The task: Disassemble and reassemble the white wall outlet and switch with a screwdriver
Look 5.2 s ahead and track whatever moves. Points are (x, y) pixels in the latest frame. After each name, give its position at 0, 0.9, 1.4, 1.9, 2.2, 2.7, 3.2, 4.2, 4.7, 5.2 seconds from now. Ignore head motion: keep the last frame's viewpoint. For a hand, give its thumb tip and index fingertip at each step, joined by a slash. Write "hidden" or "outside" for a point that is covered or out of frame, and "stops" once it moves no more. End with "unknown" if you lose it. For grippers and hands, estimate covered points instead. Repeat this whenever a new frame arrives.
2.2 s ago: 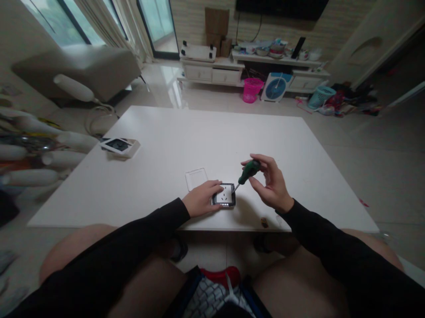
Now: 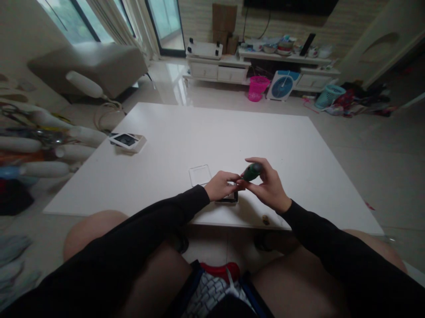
left hand: (245, 186)/(241, 189) (229, 205)/(232, 179) (232, 201)/(243, 186) (235, 187)/(237, 188) (239, 187)/(238, 189) (236, 188)/(236, 189) (235, 198)/(239, 190) (234, 198)/(235, 194) stops
right hand: (238, 183)/(245, 162) (237, 182)/(246, 163) (238, 184)/(243, 163) (236, 185)/(240, 169) (235, 186)/(238, 172) (235, 186)/(238, 176) (237, 185)/(234, 177) (235, 183)/(241, 168) (236, 184)/(240, 170) (233, 183)/(236, 168)

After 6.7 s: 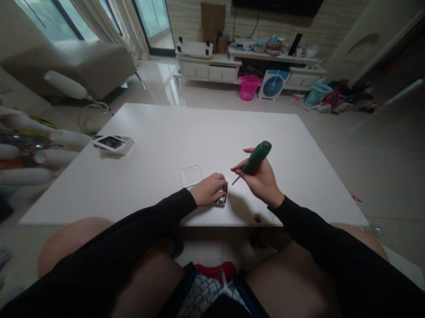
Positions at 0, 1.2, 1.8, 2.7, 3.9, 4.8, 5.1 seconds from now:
green-handled screwdriver: (254, 162) (253, 160) (252, 160) (249, 162) (246, 162) (247, 158) (239, 164)
white wall outlet with dark frame: (220, 195) (216, 196) (217, 195) (212, 193) (212, 193) (222, 195) (226, 195)
left hand: (226, 193)/(225, 193) (222, 184)/(222, 187) (222, 189)/(221, 190) (188, 171)/(187, 171) (191, 177)/(193, 172) (218, 209)/(219, 184) (222, 209)/(223, 183)
right hand: (234, 171)/(242, 152) (235, 170)/(243, 152) (235, 170)/(242, 153) (236, 172)/(241, 158) (233, 174)/(237, 158) (240, 161)/(244, 158) (231, 171)/(235, 163)

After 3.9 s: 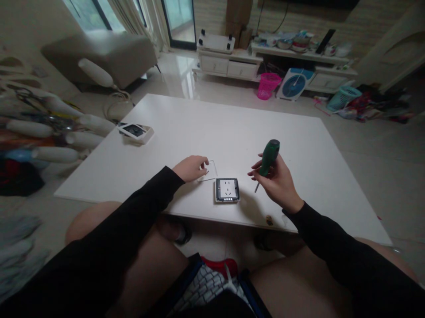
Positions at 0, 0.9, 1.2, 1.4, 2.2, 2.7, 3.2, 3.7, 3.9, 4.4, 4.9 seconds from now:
green-handled screwdriver: (267, 163) (269, 159) (261, 164) (260, 167) (254, 172) (252, 170) (252, 176) (247, 177) (246, 175) stops
white wall outlet with dark frame: (227, 190) (237, 193) (241, 194) stops
left hand: (206, 172)/(208, 167) (230, 206)/(232, 182) (234, 206)/(237, 181) (234, 206)/(237, 182) (233, 206)/(239, 182) (234, 206)/(238, 183) (234, 206)/(238, 184) stops
right hand: (252, 173)/(257, 158) (261, 161)/(265, 158) (252, 170)/(256, 162) (250, 173)/(255, 164) (243, 181)/(249, 174) (244, 178)/(245, 166) (236, 182)/(242, 169) (234, 183)/(236, 172) (236, 184)/(233, 177) (236, 184)/(234, 179) (234, 186)/(232, 184)

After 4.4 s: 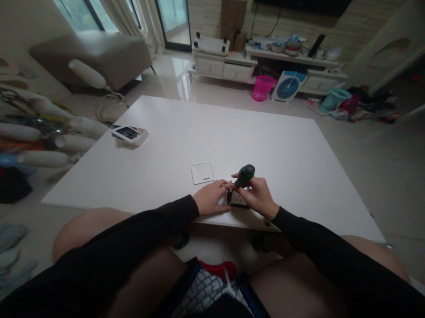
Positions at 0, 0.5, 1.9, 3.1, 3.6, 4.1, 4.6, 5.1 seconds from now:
green-handled screwdriver: (243, 178) (241, 179) (244, 181) (241, 182) (241, 181) (235, 184) (239, 177) (246, 180)
left hand: (231, 209)/(235, 189) (230, 209)/(235, 189) (231, 210)/(235, 188) (231, 209)/(233, 192) (230, 209)/(234, 191) (228, 207)/(234, 192) (231, 205)/(233, 183) (234, 192)/(236, 194)
right hand: (233, 186)/(231, 181) (231, 188)/(229, 187) (230, 189)/(230, 186) (230, 189)/(230, 185) (231, 189)/(228, 190) (232, 192)/(230, 191) (232, 189)/(229, 185) (230, 189)/(234, 177)

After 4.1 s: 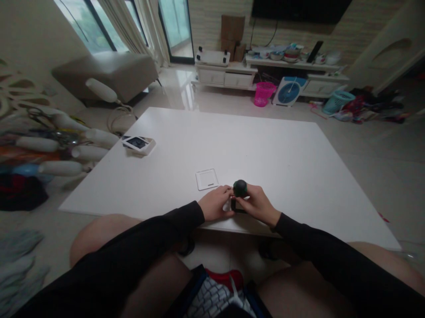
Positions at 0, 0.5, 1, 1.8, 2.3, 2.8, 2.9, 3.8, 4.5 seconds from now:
green-handled screwdriver: (239, 190) (242, 183) (249, 186) (246, 181) (249, 186) (249, 184) (250, 183) (252, 182) (251, 179)
white wall outlet with dark frame: (239, 205) (241, 202) (242, 205) (243, 198) (244, 200) (243, 198) (243, 197) (244, 202) (245, 202)
left hand: (233, 213)/(238, 197) (236, 211)/(237, 188) (238, 198)/(240, 200) (237, 215)/(243, 191) (236, 202)/(243, 198) (234, 213)/(242, 193) (243, 219)/(242, 192) (236, 215)/(242, 193) (236, 215)/(243, 192)
right hand: (236, 197)/(234, 196) (236, 194)/(233, 191) (234, 195)/(238, 183) (243, 190)/(245, 179) (245, 193)/(245, 188) (243, 193)/(244, 186) (242, 193)/(244, 186) (242, 192)/(246, 177) (244, 189)/(251, 169)

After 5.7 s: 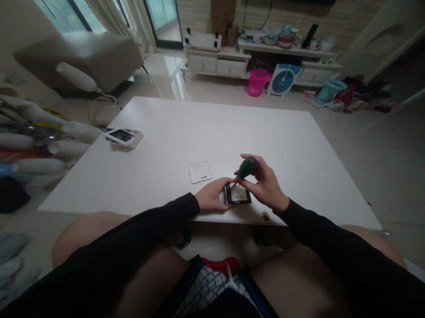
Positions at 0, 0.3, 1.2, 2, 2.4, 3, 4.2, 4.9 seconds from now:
right hand: (236, 180)/(241, 157) (236, 180)/(242, 156) (234, 184)/(241, 157) (236, 181)/(243, 157) (236, 180)/(242, 155) (235, 181)/(243, 160) (236, 178)/(243, 166) (236, 180)/(247, 160)

